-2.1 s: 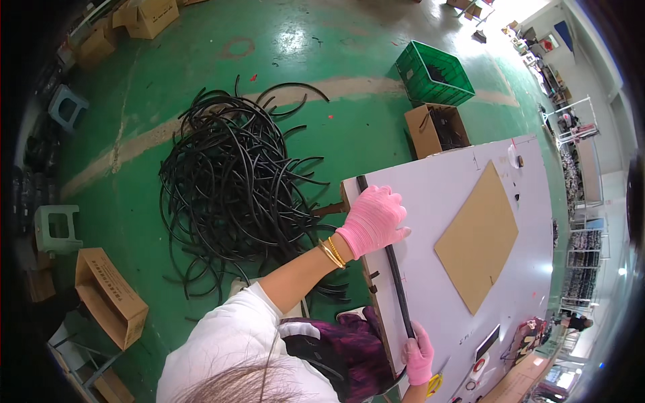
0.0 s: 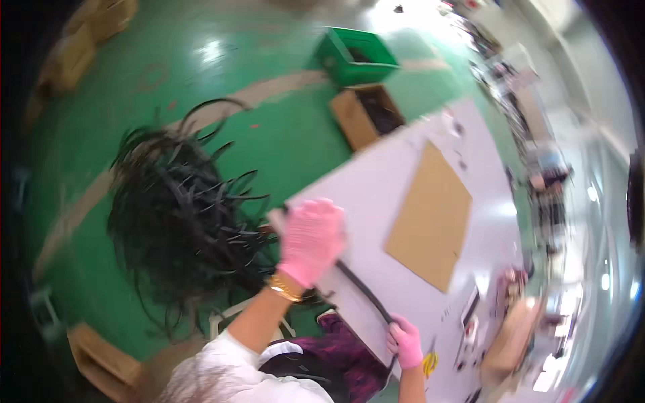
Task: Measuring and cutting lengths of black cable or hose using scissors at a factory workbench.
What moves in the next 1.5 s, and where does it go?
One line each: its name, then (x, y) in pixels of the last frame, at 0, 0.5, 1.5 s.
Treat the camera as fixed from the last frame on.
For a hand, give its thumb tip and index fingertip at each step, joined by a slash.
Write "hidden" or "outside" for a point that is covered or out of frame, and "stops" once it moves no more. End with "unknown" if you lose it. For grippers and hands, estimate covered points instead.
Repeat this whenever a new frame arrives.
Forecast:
black rubber hose: (363, 288) (353, 323) (372, 348)
left hand: (341, 234)/(337, 221) (311, 204)/(308, 170) (293, 177)/(299, 151)
right hand: (392, 327)/(387, 317) (384, 377)/(378, 369) (412, 388)/(408, 388)

